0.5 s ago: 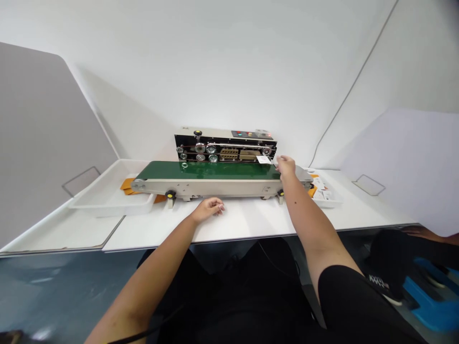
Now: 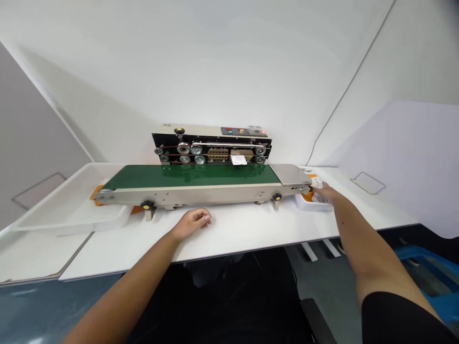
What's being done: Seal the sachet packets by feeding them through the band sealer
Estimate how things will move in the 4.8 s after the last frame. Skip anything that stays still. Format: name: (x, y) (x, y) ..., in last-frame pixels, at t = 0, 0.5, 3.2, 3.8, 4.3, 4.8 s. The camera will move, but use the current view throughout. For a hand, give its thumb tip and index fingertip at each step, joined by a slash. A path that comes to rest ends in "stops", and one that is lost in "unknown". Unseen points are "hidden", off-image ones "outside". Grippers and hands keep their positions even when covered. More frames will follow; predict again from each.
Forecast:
bunch of orange and white sachets: (314, 188) (315, 192) (344, 158) (220, 222) (224, 227) (225, 226)
left hand: (210, 216)/(209, 219) (212, 215)/(211, 219) (213, 215)/(211, 219) (209, 239)/(213, 209) (215, 236)/(222, 226) (206, 218)/(204, 210)
right hand: (309, 187)/(321, 183) (307, 190)/(314, 184) (340, 159)/(349, 153) (227, 226)/(221, 228) (225, 246)/(219, 226) (219, 218)/(217, 212)

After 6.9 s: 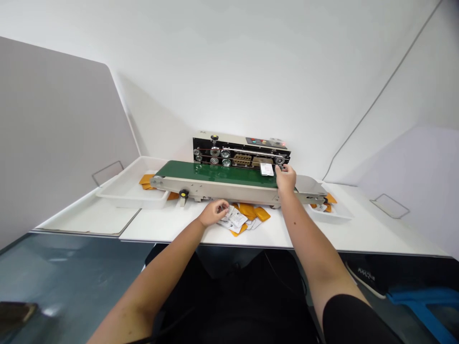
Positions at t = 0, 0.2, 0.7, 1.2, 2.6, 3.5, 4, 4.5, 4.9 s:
white sachet: hidden hidden (236, 212) (240, 215) (295, 171) (262, 166) stops
left hand: (229, 211)/(230, 207) (232, 221)/(238, 211) (223, 209)/(229, 204) (229, 207)/(225, 207) (222, 201)/(220, 206) (237, 231)/(243, 212) (234, 219)/(237, 210) unknown

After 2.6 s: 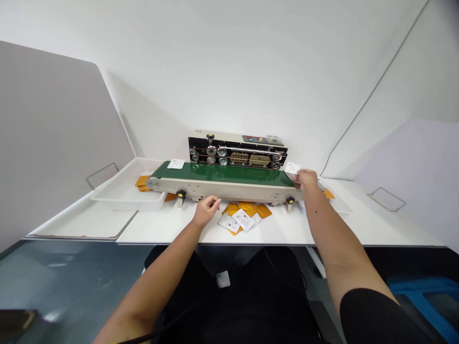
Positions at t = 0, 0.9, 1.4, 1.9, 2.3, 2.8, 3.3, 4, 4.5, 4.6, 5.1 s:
white sachet: (292, 168) (256, 164) (256, 164) (256, 164) (256, 164) (256, 164) (256, 164) (256, 164) hidden hidden hidden
white sachet: hidden hidden hidden (233, 218) (236, 218) (235, 220) (292, 164) (252, 163) stops
white sachet: hidden hidden hidden hidden hidden hidden (232, 220) (232, 222) (227, 205) (234, 207) (237, 215)
left hand: (220, 201)/(218, 206) (235, 230)/(241, 211) (233, 218)/(236, 209) unknown
right hand: (295, 172)/(297, 170) (238, 221)/(237, 208) (239, 222)/(237, 211) (253, 214)/(245, 208) (238, 215)/(235, 213) (237, 217)/(235, 215) (293, 167)/(296, 167) (246, 204)/(244, 199) (236, 216)/(235, 205) (239, 214)/(236, 207) (242, 213)/(239, 210)

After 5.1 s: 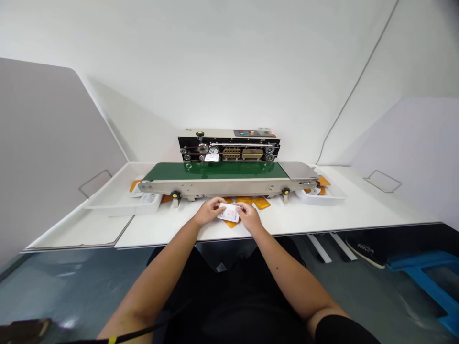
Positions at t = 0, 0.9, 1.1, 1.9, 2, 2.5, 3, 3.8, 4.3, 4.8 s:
white sachet: (229, 212) (293, 158) (275, 159) (256, 158) (245, 158) stops
orange sachet: hidden hidden hidden hidden hidden (222, 207) (223, 205) (229, 216) (291, 156) (267, 157)
right hand: (238, 209)/(234, 206) (299, 163)/(303, 161) (284, 164)/(287, 161) (272, 156)/(272, 156) (271, 160)/(271, 157) (229, 219)/(226, 206) (232, 216)/(229, 205) (236, 211)/(233, 208) (289, 159)/(293, 158) unknown

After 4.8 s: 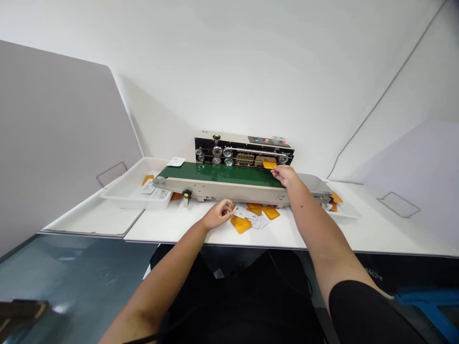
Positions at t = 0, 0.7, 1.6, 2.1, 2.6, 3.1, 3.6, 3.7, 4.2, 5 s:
orange sachet: (282, 165) (248, 163) (248, 163) (248, 163) (248, 163) (248, 163) hidden hidden hidden hidden
white sachet: (240, 212) (240, 214) (244, 210) (239, 203) (244, 215) (308, 165) (283, 165) (279, 166) (202, 156) (202, 156)
orange sachet: (242, 226) (242, 226) (242, 226) (242, 226) (242, 226) (242, 226) (242, 226) (242, 226) (241, 222) (246, 211)
left hand: (234, 214)/(232, 207) (236, 221)/(240, 209) (237, 215)/(239, 211) (232, 206)/(232, 196) (236, 214)/(234, 208) (235, 214)/(232, 207) (235, 214)/(232, 207) (235, 213)/(232, 207) (239, 226)/(243, 214) (236, 211)/(234, 208)

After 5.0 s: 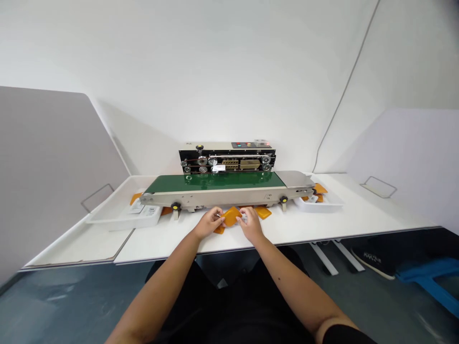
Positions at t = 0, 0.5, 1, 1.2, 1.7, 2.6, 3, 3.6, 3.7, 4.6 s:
orange sachet: (231, 216) (232, 227) (231, 223) (232, 222) (232, 231) (263, 166) (237, 169) stops
orange sachet: (219, 229) (219, 229) (219, 229) (219, 229) (219, 229) (219, 229) (219, 225) (220, 233) (221, 231) (229, 221)
left hand: (224, 218)/(223, 215) (228, 224)/(228, 217) (226, 219)/(225, 213) (227, 222)/(227, 216) (229, 226)/(227, 222) (224, 220)/(220, 218) (225, 229)/(226, 220) (227, 226)/(222, 224) (225, 222)/(221, 222) (225, 217)/(221, 213)
right hand: (239, 218)/(238, 213) (237, 221)/(234, 219) (235, 222)/(234, 214) (236, 220)/(233, 217) (235, 224)/(232, 223) (270, 169)/(273, 168) (257, 186)/(256, 180) (233, 221)/(230, 217) (229, 223)/(227, 216) (235, 217)/(232, 213)

